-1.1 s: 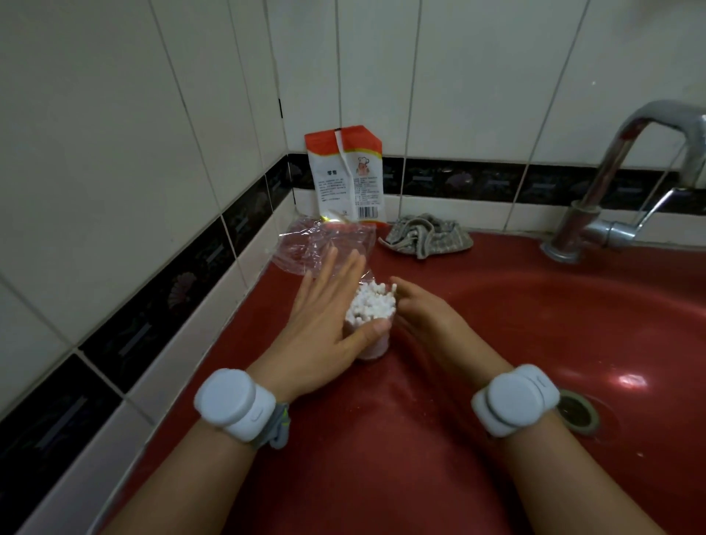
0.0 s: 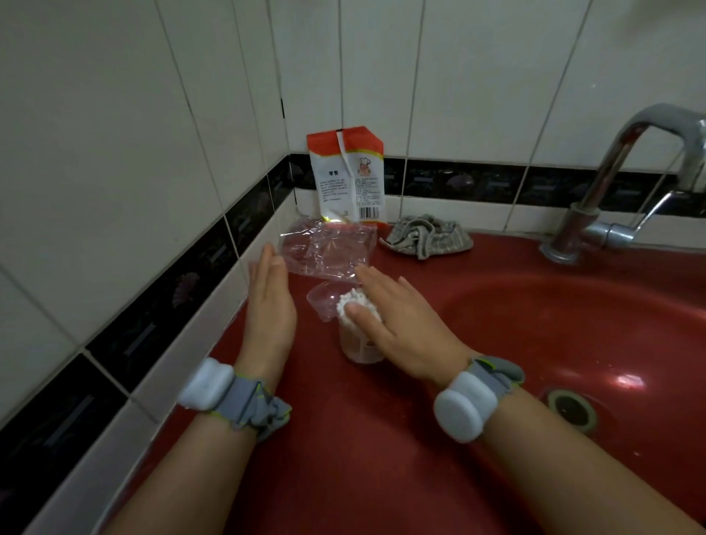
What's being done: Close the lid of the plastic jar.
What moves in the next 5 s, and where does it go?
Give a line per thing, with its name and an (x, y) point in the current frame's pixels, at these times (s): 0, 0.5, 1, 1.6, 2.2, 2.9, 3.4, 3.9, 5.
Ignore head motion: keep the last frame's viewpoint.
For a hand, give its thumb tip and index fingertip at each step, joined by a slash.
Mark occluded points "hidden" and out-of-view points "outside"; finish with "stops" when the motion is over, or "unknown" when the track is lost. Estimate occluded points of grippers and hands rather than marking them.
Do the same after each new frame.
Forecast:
plastic jar of cotton swabs: (360, 330) (360, 330) (360, 330) (373, 339) (375, 336) (380, 337) (380, 325) (388, 322) (377, 308)
clear plastic jar lid: (327, 299) (327, 299) (327, 299) (342, 275) (362, 291) (376, 312) (360, 302) (350, 286) (355, 283)
left hand: (274, 258)/(269, 242) (276, 275)/(292, 283) (318, 281)/(327, 299) (319, 261)/(329, 253) (358, 319)/(365, 270) (387, 339)/(381, 276) (381, 322)/(352, 261) (374, 295)/(343, 253) (374, 281)/(361, 245)
right hand: (349, 303)/(353, 265) (361, 284)/(345, 246) (345, 292)/(336, 268) (362, 364)/(381, 291) (367, 357)/(377, 297) (360, 355)/(373, 294) (364, 349)/(378, 292) (369, 298)/(365, 267) (348, 335)/(363, 265)

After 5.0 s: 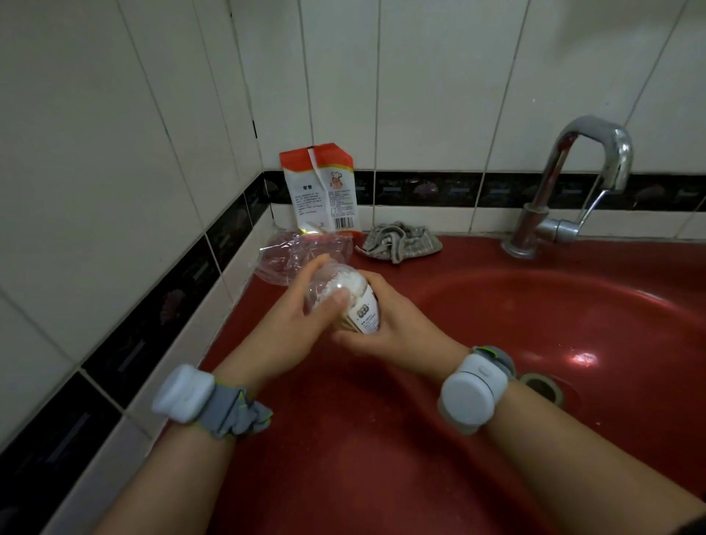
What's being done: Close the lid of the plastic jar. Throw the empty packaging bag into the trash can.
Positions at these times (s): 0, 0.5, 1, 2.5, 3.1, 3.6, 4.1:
plastic jar of cotton swabs: (354, 306) (363, 292) (376, 292) (335, 303) hidden hidden hidden
clear plastic jar lid: (333, 286) (350, 273) (376, 267) (332, 282) hidden hidden hidden
empty clear packaging bag: (300, 254) (300, 254) (309, 259) (509, 211) outside outside outside
left hand: (351, 284)/(338, 253) (352, 265)/(338, 237) (303, 288)/(313, 268) (454, 244)/(465, 237) outside outside outside
right hand: (331, 337)/(341, 271) (332, 320)/(355, 249) (351, 308)/(389, 258) (520, 327)/(523, 305) outside outside outside

